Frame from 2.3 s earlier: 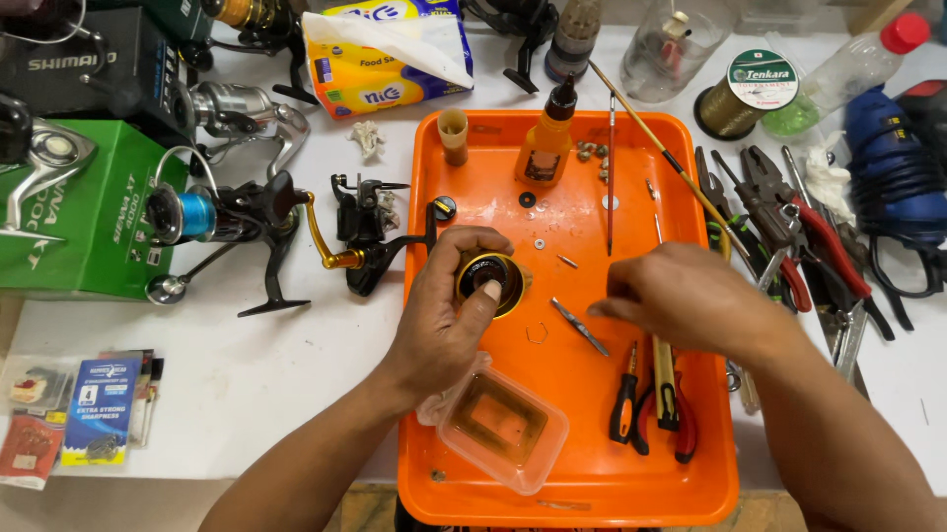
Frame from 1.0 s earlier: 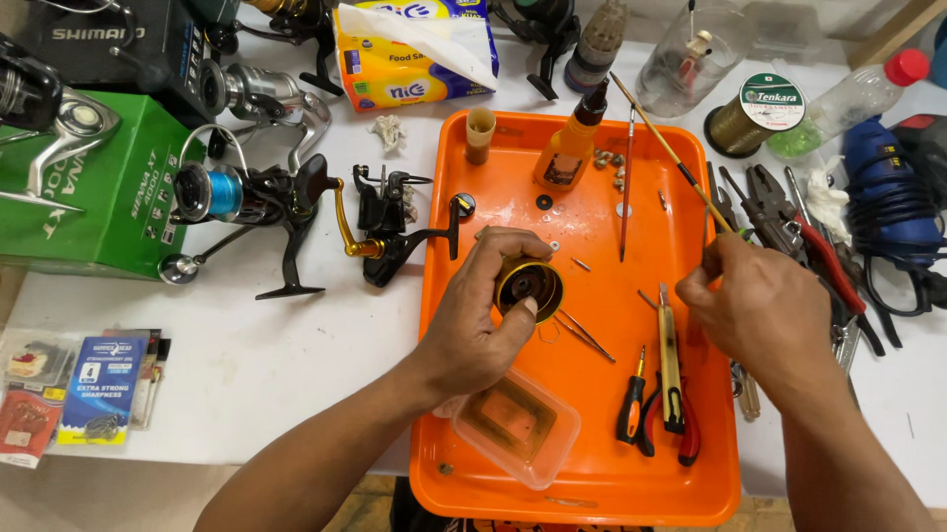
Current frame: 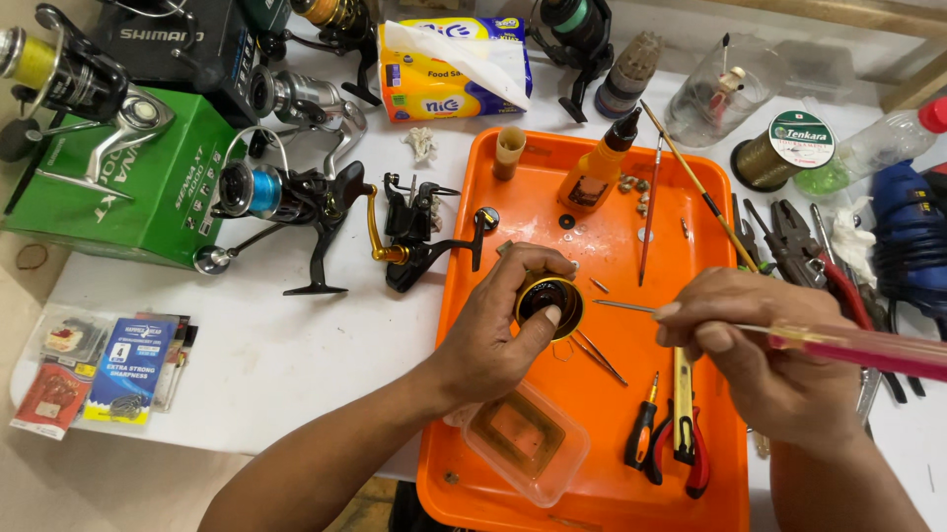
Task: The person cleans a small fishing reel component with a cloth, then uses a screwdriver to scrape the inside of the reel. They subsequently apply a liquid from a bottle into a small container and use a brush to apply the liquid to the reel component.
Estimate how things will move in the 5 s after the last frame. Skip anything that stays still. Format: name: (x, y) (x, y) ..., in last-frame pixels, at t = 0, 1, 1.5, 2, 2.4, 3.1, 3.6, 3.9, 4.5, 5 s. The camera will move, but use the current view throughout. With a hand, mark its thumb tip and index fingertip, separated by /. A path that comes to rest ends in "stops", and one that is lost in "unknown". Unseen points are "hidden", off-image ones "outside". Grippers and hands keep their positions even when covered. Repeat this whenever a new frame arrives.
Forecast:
black and gold reel spool: (549, 306) (546, 308) (546, 306) (549, 307) (550, 304) (546, 304) (547, 304) (546, 304) (547, 299) (589, 354)
pink-handled screwdriver: (792, 337) (698, 356) (688, 367) (675, 382) (670, 385) (686, 385) (686, 381) (683, 380) (752, 338) (765, 284)
left hand: (549, 310)/(567, 270) (547, 310)/(568, 271) (543, 311)/(568, 272) (536, 315)/(569, 274) (545, 320)/(569, 275) (542, 320)/(566, 275) (539, 319)/(566, 274) (540, 322)/(565, 274) (559, 327)/(567, 268) (591, 398)/(603, 322)
right hand: (710, 332)/(664, 314) (641, 330)/(609, 330) (631, 338)/(605, 333) (622, 343)/(596, 337) (616, 352)/(595, 336) (626, 350)/(601, 345) (627, 347)/(600, 342) (622, 347)/(598, 339) (681, 324)/(651, 327) (716, 290)/(694, 293)

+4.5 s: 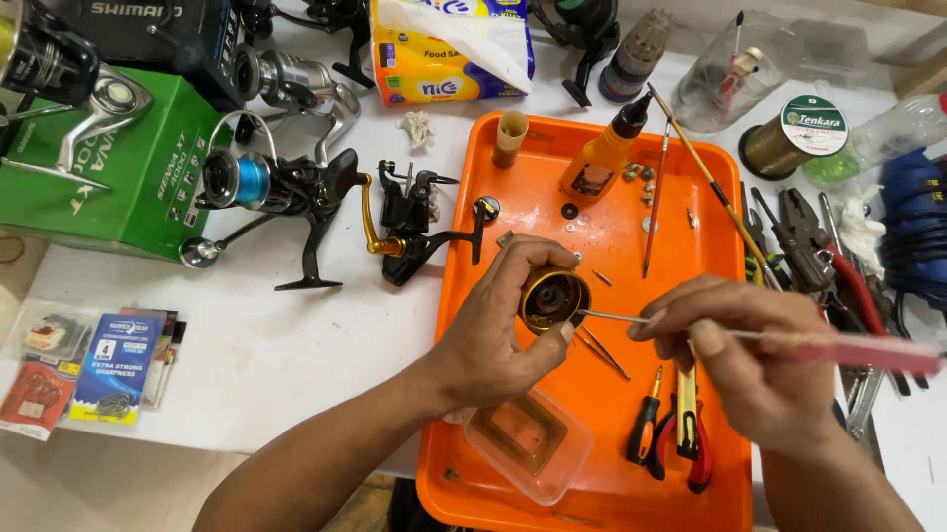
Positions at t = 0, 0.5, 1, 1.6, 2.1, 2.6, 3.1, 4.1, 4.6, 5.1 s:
black and gold reel spool: (553, 300) (595, 354) (544, 339) (544, 338) (544, 338) (544, 338) (544, 338) (612, 302) (610, 296) (608, 311)
pink-handled screwdriver: (769, 341) (781, 282) (730, 305) (703, 326) (667, 351) (803, 322) (669, 314) (768, 337) (778, 336) (763, 335)
crumpled white cleaning cloth: hidden hidden (462, 409) (474, 387) (509, 353) (463, 353) (495, 340) hidden hidden hidden
metal tweezers: (601, 352) (601, 352) (601, 352) (601, 352) (601, 352) (601, 352) (601, 352) (601, 352) (601, 352) (621, 356)
left hand: (564, 326)/(572, 264) (594, 396)/(607, 318) (542, 370)/(562, 294) (447, 368)/(454, 371) (501, 369)/(516, 322) (436, 362)/(463, 345) (478, 373)/(523, 304) (611, 341)/(614, 274) (613, 339)/(599, 269) (608, 351)/(611, 280)
right hand: (694, 325)/(660, 327) (729, 287)/(705, 290) (679, 306)/(657, 308) (666, 325)/(651, 328) (618, 352)/(595, 345) (781, 328)/(751, 321) (633, 316)/(629, 321) (750, 329)/(724, 322) (766, 331)/(734, 321) (746, 328)/(713, 323)

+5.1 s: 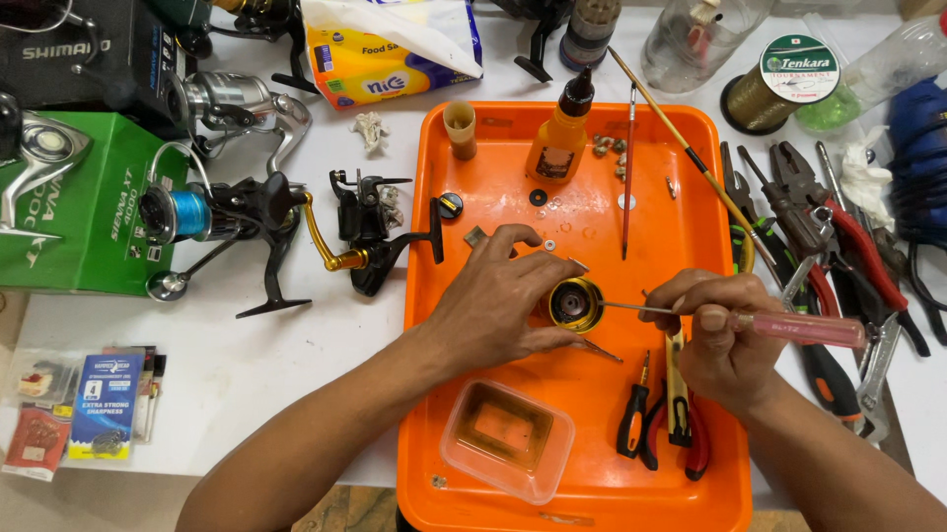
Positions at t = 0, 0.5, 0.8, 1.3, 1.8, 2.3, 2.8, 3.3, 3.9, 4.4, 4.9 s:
pink-handled screwdriver: (735, 319) (683, 315) (672, 318) (671, 319) (666, 321) (662, 329) (663, 330) (665, 330) (674, 327) (668, 328) (662, 326)
left hand: (582, 344)/(578, 270) (578, 349)/(561, 283) (583, 364)/(576, 270) (551, 340)/(551, 311) (554, 329)/(550, 309) (555, 326)/(552, 309) stops
right hand: (713, 315)/(685, 307) (647, 303)/(637, 310) (630, 306)/(623, 309) (634, 306)/(612, 300) (624, 308)/(614, 310) (621, 315)/(613, 318) (617, 316)/(609, 318) (627, 317)/(617, 320) (633, 318)/(622, 320) (622, 314)/(616, 316) (618, 319)/(621, 318)

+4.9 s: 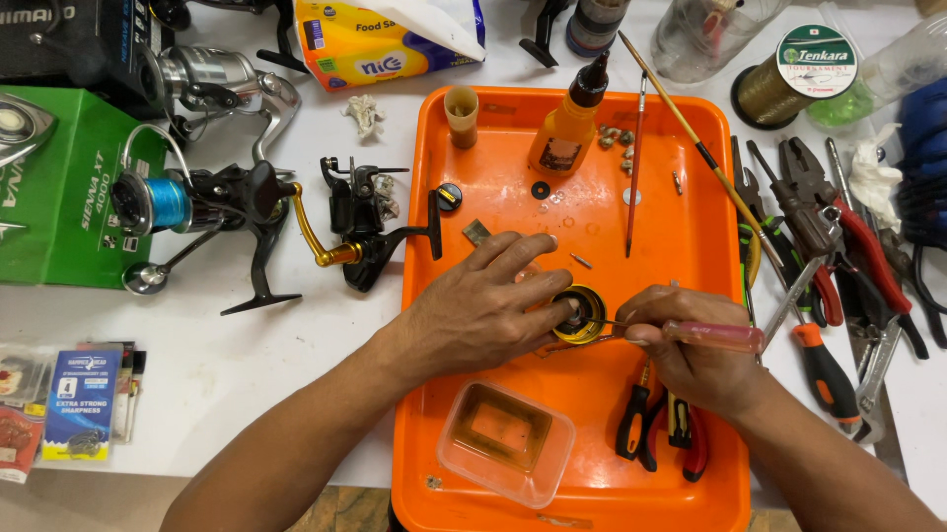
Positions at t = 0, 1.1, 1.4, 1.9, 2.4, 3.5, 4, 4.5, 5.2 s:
left hand: (556, 329)/(563, 307) (570, 348)/(585, 301) (564, 355)/(587, 294) (562, 361)/(580, 311) (565, 341)/(571, 309) (567, 343)/(569, 312) (556, 360)/(581, 298) (564, 354)/(575, 302) (560, 370)/(571, 299)
right hand: (628, 323)/(629, 321) (636, 320)/(638, 317) (646, 321)/(643, 317) (650, 320)/(649, 312) (643, 321)/(640, 317) (632, 334)/(624, 327) (640, 337)/(629, 326) stops

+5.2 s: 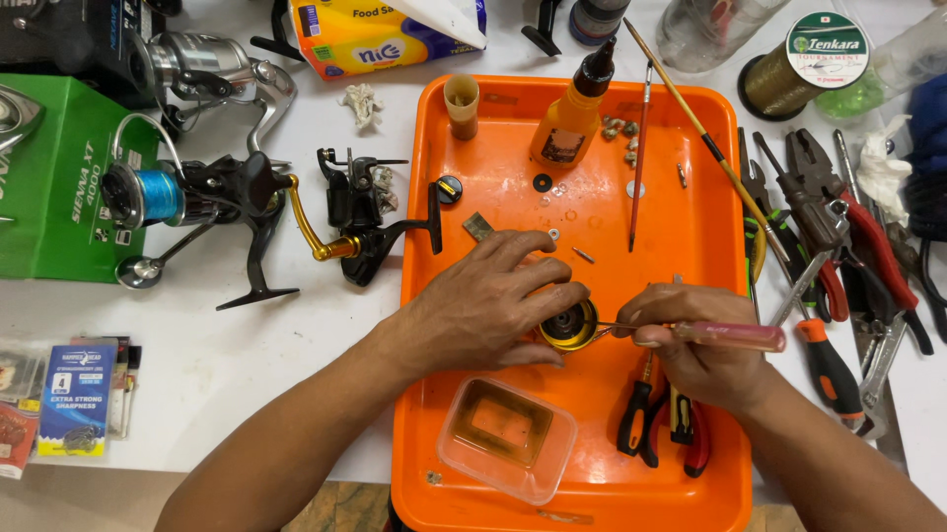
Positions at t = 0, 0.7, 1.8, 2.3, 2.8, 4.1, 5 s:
left hand: (562, 366)/(573, 293) (562, 345)/(582, 301) (573, 342)/(577, 313) (569, 344)/(579, 309) (560, 346)/(595, 278) stops

